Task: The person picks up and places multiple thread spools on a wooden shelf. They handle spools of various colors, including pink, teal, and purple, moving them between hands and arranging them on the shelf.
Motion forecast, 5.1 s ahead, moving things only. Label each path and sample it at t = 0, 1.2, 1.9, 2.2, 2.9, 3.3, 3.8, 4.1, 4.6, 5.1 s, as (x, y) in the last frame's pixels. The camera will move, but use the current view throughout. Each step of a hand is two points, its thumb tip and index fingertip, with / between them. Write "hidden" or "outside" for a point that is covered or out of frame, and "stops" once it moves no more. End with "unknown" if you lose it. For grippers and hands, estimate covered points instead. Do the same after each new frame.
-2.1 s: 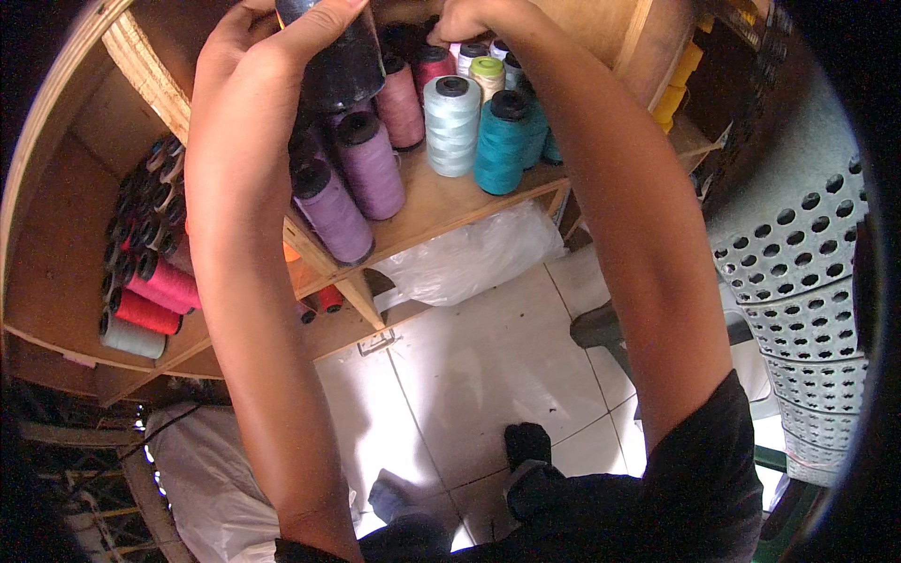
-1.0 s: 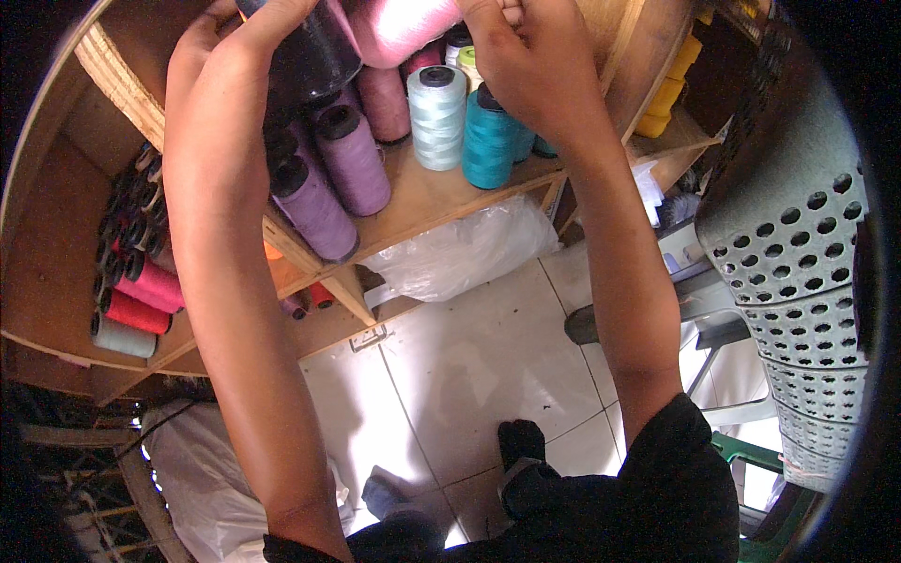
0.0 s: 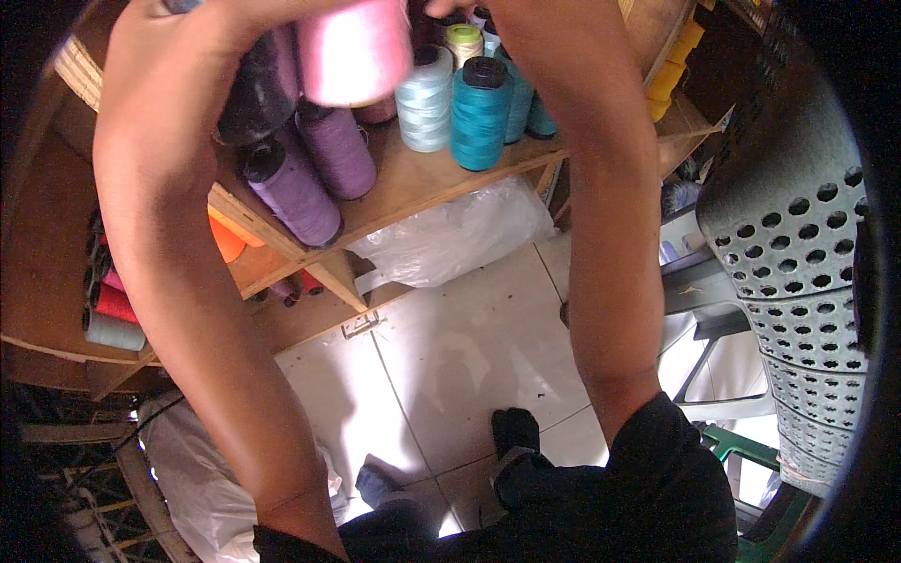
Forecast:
black wrapped thread spool: (258, 87) (279, 46) (285, 84) (276, 90) (313, 57) (395, 7) (408, 18) (378, 19) (295, 31) (292, 21)
pink thread spool with yellow core: (353, 51) (337, 15) (395, 68) (386, 75) (388, 87) (381, 97) (377, 110) stops
pale blue thread spool: (425, 101) (410, 51) (451, 273) (458, 283) (469, 302) (474, 310) (466, 298) (465, 297) (468, 293) (502, 268)
left hand: outside outside (455, 20)/outside (418, 13)/outside (413, 29)/outside (389, 41)/(381, 4) (377, 65)/(376, 25) (403, 29)/outside outside outside
right hand: outside outside (361, 129)/(421, 101) (376, 141)/(431, 107) (382, 151)/(429, 131) (379, 203)/(418, 152) (372, 233)/(409, 182) (378, 226)/(410, 195) (383, 219)/(405, 200) (451, 162)/(456, 140)

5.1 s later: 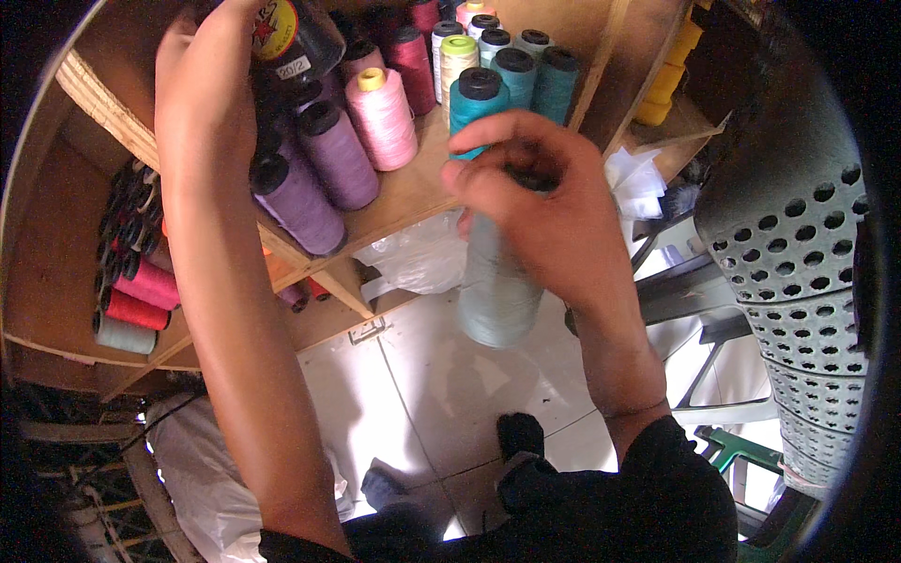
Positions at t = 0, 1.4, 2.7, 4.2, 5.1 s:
black wrapped thread spool: (297, 38) (437, 8) hidden hidden hidden
pale blue thread spool: (500, 274) (573, 244) (572, 170) (491, 150) (515, 137)
bright teal thread spool: (477, 113) (477, 113) (427, 10) (390, 14) outside
left hand: outside (412, 32)/(408, 18) outside (385, 20)/outside outside
right hand: (452, 173)/(458, 151) (585, 154)/(557, 133) (610, 148)/(617, 118) (461, 151)/(499, 103) (484, 128)/(538, 81)

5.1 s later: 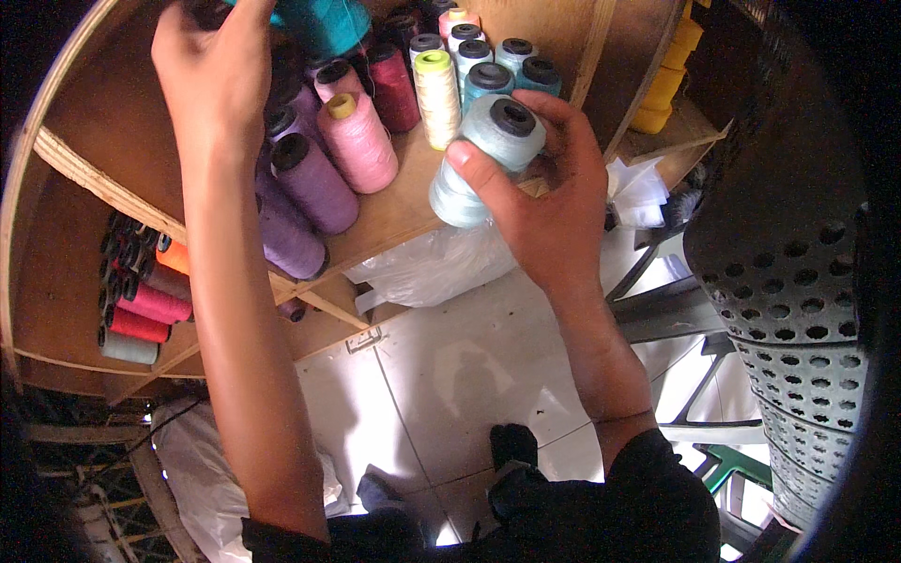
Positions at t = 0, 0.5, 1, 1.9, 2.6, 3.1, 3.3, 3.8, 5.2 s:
black wrapped thread spool: hidden hidden hidden hidden (362, 27) (358, 14) (359, 7) outside (391, 13)
pale blue thread spool: (486, 159) (523, 170) (447, 220) (455, 244) (470, 253) (468, 246) (466, 244) (446, 241) (476, 246)
bright teal thread spool: (321, 24) (391, 173) (357, 272) (386, 283) (408, 279) (407, 277) (404, 276) (389, 279) (413, 279)
left hand: outside (466, 210)/(430, 92) (456, 309)/(422, 209) (454, 309)/(429, 233) (463, 316)/(441, 245) (465, 304)/(442, 240) (462, 302)/(440, 238) (457, 300)/(432, 233) (469, 305)/(446, 242)
right hand: (452, 152)/(511, 96) (515, 166)/(543, 84) (416, 1)/outside (364, 45)/(371, 32) (354, 25)/(364, 17) outside outside outside (349, 13)/outside

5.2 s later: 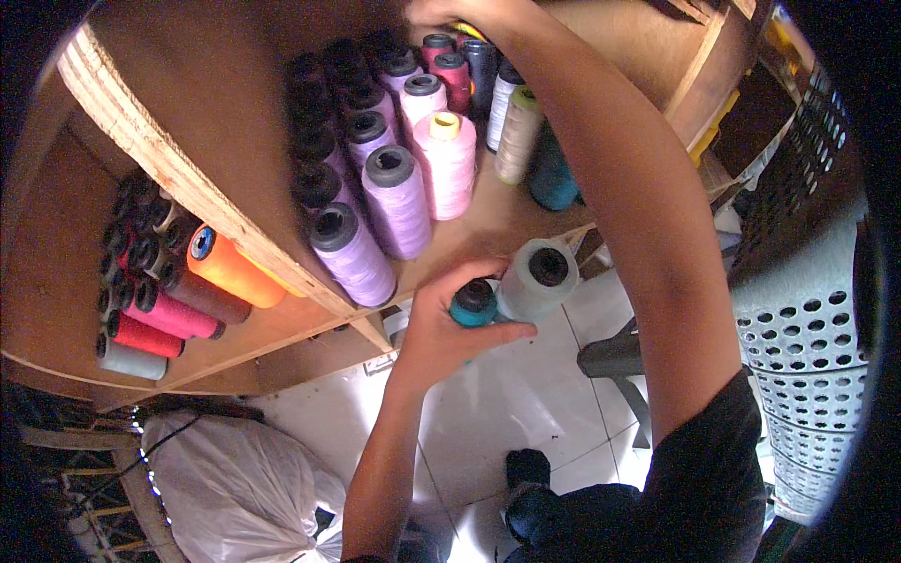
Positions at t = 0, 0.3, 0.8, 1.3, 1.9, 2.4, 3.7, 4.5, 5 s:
black wrapped thread spool: (462, 30) (444, 11) (433, 24) (423, 37) (423, 37) (423, 37) (423, 37) hidden hidden
crimson thread spool: (452, 82) (452, 82) (452, 82) (452, 82) (461, 80) (479, 125) (480, 115) stops
navy thread spool: (479, 73) (479, 73) (479, 73) (479, 73) (479, 73) hidden (483, 56) (430, 42) (431, 52)
right hand: (414, 20)/(422, 7) outside (402, 20)/(410, 5) (421, 20)/(435, 20) (443, 84)/(444, 75) (479, 97)/(472, 79) (441, 37)/(454, 33) (414, 31)/(428, 28) (396, 37)/(415, 26)

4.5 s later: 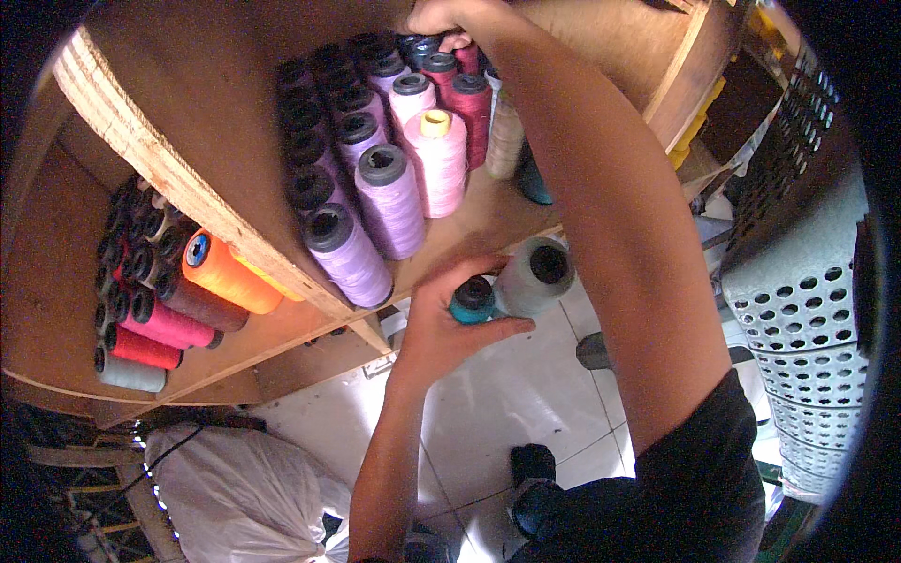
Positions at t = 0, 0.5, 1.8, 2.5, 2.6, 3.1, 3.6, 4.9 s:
crimson thread spool: (472, 117) (472, 117) (472, 117) (467, 129) (467, 129) (469, 125) (469, 125) (495, 88)
right hand: (403, 36)/(417, 32) (386, 42)/(405, 31) (474, 1)/(453, 12) (468, 109)/(464, 76) (468, 107)/(468, 76) (510, 106)/(495, 73) (511, 87)/(496, 66) (521, 56)/(522, 38)

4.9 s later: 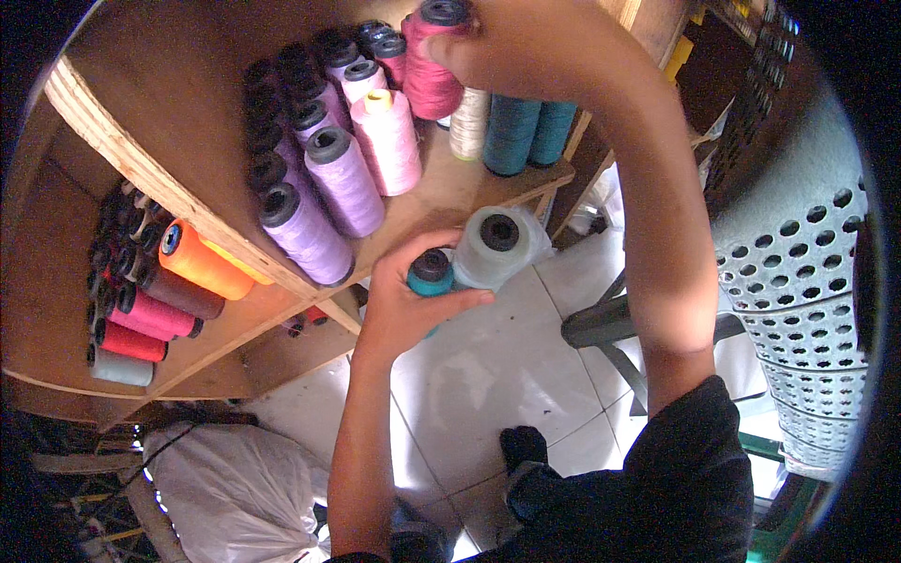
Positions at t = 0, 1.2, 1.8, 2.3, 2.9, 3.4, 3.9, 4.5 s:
pale blue thread spool: (494, 248) (442, 231) (476, 197) (491, 119) hidden hidden hidden hidden
bright teal thread spool: (429, 277) (388, 287) (404, 281) (366, 204) (374, 109) (311, 101) (277, 110) (287, 100)
crimson thread spool: (435, 63) (468, 164) stops
crimson thread spool: (391, 59) (409, 90) (429, 109) stops
left hand: (487, 303)/(465, 241) (467, 307)/(428, 222) (488, 269)/(451, 209) (575, 105)/(488, 68) outside outside outside/(322, 9) outside/(310, 6)
right hand: (456, 30)/(459, 13) (404, 63)/(394, 51) (415, 79)/(411, 64) outside outside outside outside outside

